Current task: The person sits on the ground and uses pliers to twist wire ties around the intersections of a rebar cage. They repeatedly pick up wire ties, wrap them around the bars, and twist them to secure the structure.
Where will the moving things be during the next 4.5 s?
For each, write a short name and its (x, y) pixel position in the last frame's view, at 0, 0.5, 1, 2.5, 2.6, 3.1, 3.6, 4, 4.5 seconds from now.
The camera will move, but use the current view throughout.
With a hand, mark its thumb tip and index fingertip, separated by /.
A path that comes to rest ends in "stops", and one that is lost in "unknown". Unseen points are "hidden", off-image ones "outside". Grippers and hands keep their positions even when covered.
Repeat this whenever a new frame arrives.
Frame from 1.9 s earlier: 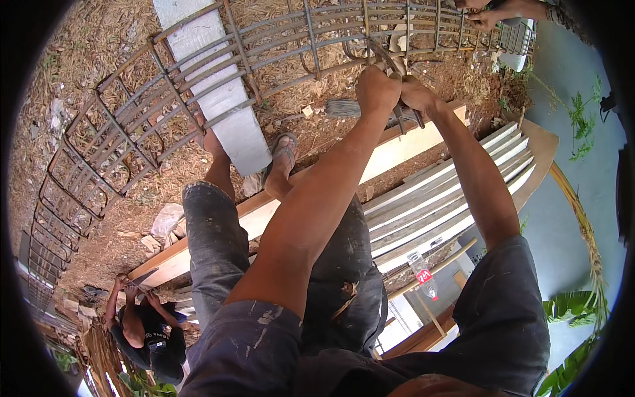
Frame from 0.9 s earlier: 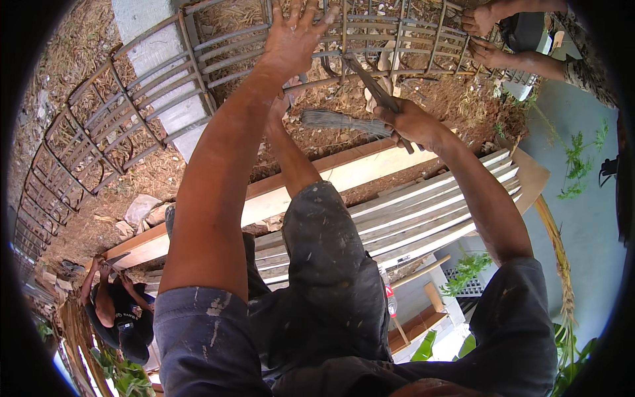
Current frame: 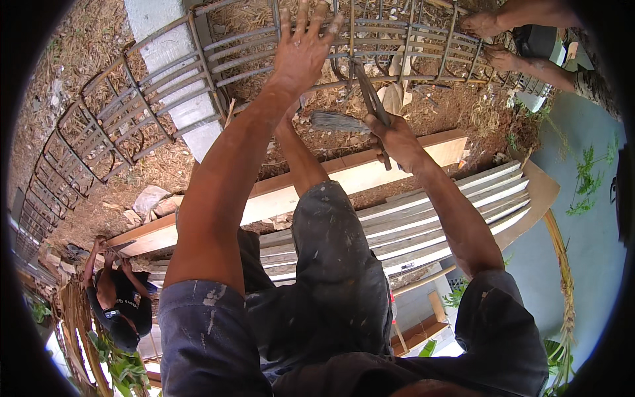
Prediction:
long steel pincer pliers: (375, 107) (389, 103) (407, 114) (424, 107) (430, 106) (363, 91) (304, 83) (249, 77) (249, 77)
thin wire tie: hidden hidden hidden hidden hidden hidden hidden (216, 221) (249, 245)
left hand: (316, 54)/(338, 17) (387, 78)/(389, 79) (392, 74)/(391, 81) (395, 66)/(398, 71) (399, 69)/(398, 77) (374, 84)/(376, 103) (217, 165)/(235, 159) (176, 183)/(182, 174) (213, 178)/(217, 154)
right hand: (367, 115)/(369, 130) (381, 131)/(388, 137) (401, 128)/(407, 127) (425, 123)/(436, 109) (423, 124)/(434, 113) (376, 165)/(379, 169) (312, 113)/(328, 89) (209, 197)/(203, 210) (254, 250)/(256, 250)

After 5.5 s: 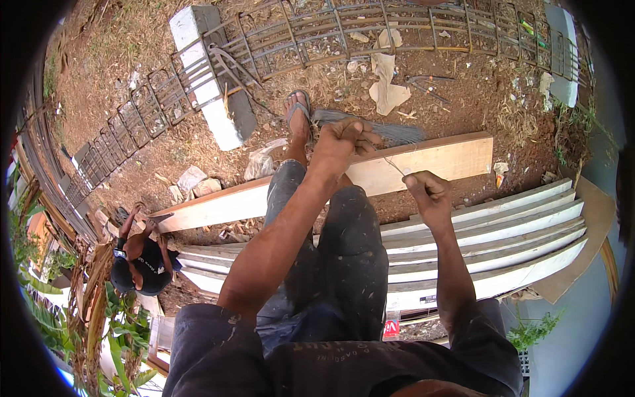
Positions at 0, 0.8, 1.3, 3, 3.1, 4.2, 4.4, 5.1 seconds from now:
thin wire tie: (391, 163) (417, 81) (431, 50) (393, 33) (392, 35) (378, 30) (379, 25) (386, 22)
left hand: (361, 122)/(371, 129) (395, 66)/(395, 62) (411, 47)/(407, 46) (399, 40)/(402, 40) (399, 42)/(398, 39) (374, 37)/(366, 32) (380, 38)/(375, 36) (381, 27)/(380, 23)
right hand: (407, 180)/(404, 181) (435, 86)/(429, 80) (445, 51)/(440, 48) (392, 23)/(386, 20) (392, 24)/(386, 20) (388, 26)/(387, 23) (388, 23)/(388, 21) (394, 28)/(389, 21)

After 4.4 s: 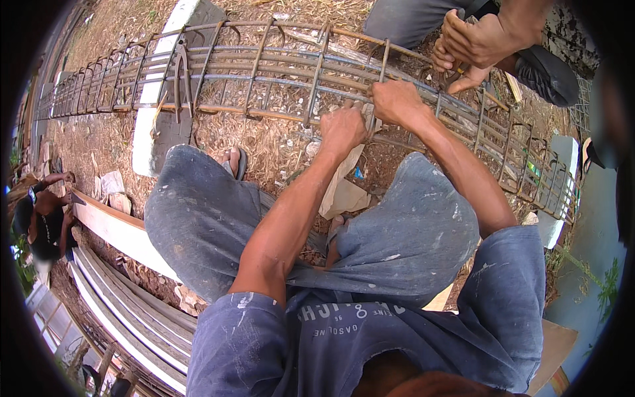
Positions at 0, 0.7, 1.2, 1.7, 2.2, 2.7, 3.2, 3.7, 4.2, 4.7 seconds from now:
long steel pincer pliers: (183, 77) (183, 77) (183, 77) (183, 77) (183, 77) (183, 77) (184, 66) (240, 62) (429, 88) (429, 105)
thin wire tie: (367, 103) (377, 100) (379, 108) (387, 105) (395, 120) hidden hidden hidden hidden (394, 108)
left hand: (361, 120)/(356, 117) (368, 104)/(369, 99) (375, 108)/(377, 84) (381, 104)/(364, 71) (376, 124)/(377, 110) (225, 157)/(221, 154) (197, 84)/(180, 91) (277, 46)/(264, 56) (385, 123)/(390, 131) (395, 107)/(412, 109)
right hand: (379, 103)/(381, 102) (384, 110)/(381, 102) (391, 124)/(384, 114) (397, 107)/(405, 107) (415, 121)/(404, 131) (453, 128)/(437, 139) (431, 171)/(421, 171) (369, 71)/(365, 17) (439, 105)/(432, 95) (466, 107)/(419, 85)

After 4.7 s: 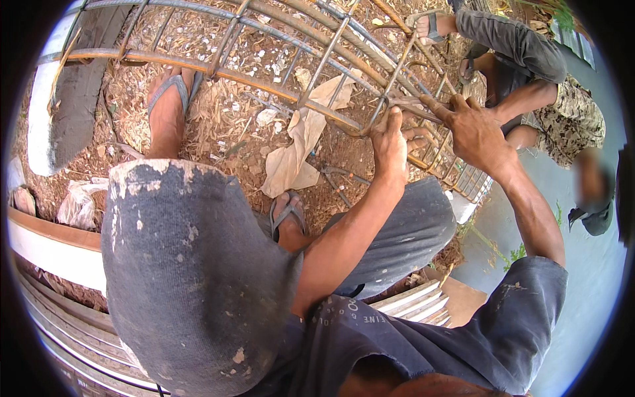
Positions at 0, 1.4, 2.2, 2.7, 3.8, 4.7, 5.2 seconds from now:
long steel pincer pliers: (422, 110) (429, 143) (442, 105) (444, 102) hidden (391, 203) (391, 203)
left hand: (397, 106)/(403, 107) (409, 99)/(422, 109) (426, 90)/(427, 90) (425, 85)/(436, 92) (366, 195)/(349, 185) (352, 205)/(345, 192) (447, 186)/(438, 160)
right hand: (461, 132)/(426, 93) (449, 148)/(436, 175) (469, 122)/(472, 111) (471, 140)/(476, 92) (370, 229)/(362, 221) (345, 218)/(337, 210) (426, 200)/(421, 184)

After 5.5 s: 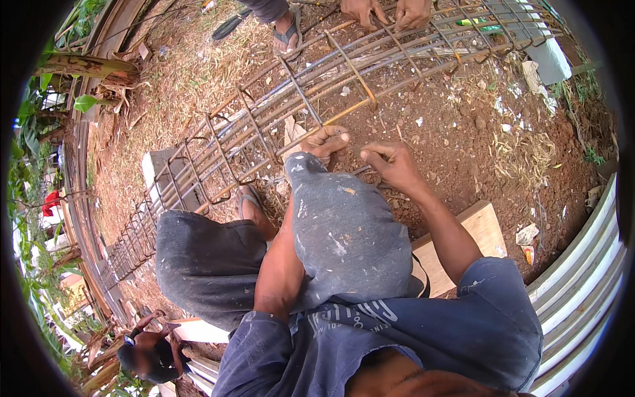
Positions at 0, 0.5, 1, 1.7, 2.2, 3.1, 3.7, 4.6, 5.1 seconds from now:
thin wire tie: (355, 147) (380, 93) (381, 73) (375, 75) (373, 79) (376, 81) (377, 81) (365, 69) (371, 77)
left hand: (344, 136)/(342, 131) (362, 91)/(351, 85) (372, 103)/(369, 99) (369, 96)/(371, 101) (362, 88)/(361, 83) (367, 95)/(368, 85) (365, 87)/(365, 77) (364, 81)/(357, 53) (324, 86)/(317, 70)
right hand: (361, 153)/(363, 152) (396, 89)/(399, 92) (387, 52)/(390, 48) (382, 61)/(385, 64) (378, 72)/(381, 77) (377, 76)/(377, 82) (381, 77)/(381, 80) (375, 72)/(365, 69) (378, 65)/(374, 70)

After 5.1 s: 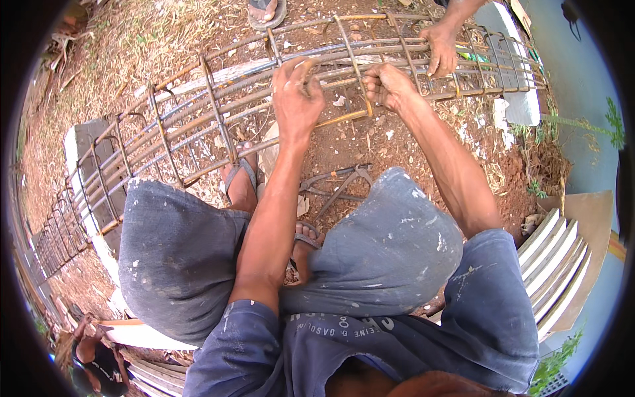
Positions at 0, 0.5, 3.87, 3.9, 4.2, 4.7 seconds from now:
long steel pincer pliers: (343, 185) (343, 185) (396, 78) (401, 84) (389, 59) (399, 80)
thin wire tie: (357, 79) hidden (368, 87) (370, 86) (364, 80) (378, 84)
left hand: (310, 80)/(308, 58) (261, 105)/(265, 97) (407, 66)/(423, 67) (409, 67)/(424, 70) (400, 53)/(412, 57) (409, 61)/(429, 63)
right hand: (370, 70)/(364, 73) (352, 183)/(358, 181) (444, 108)/(456, 118) (440, 117)/(454, 132) (459, 81)/(440, 50) (461, 124)/(464, 123)

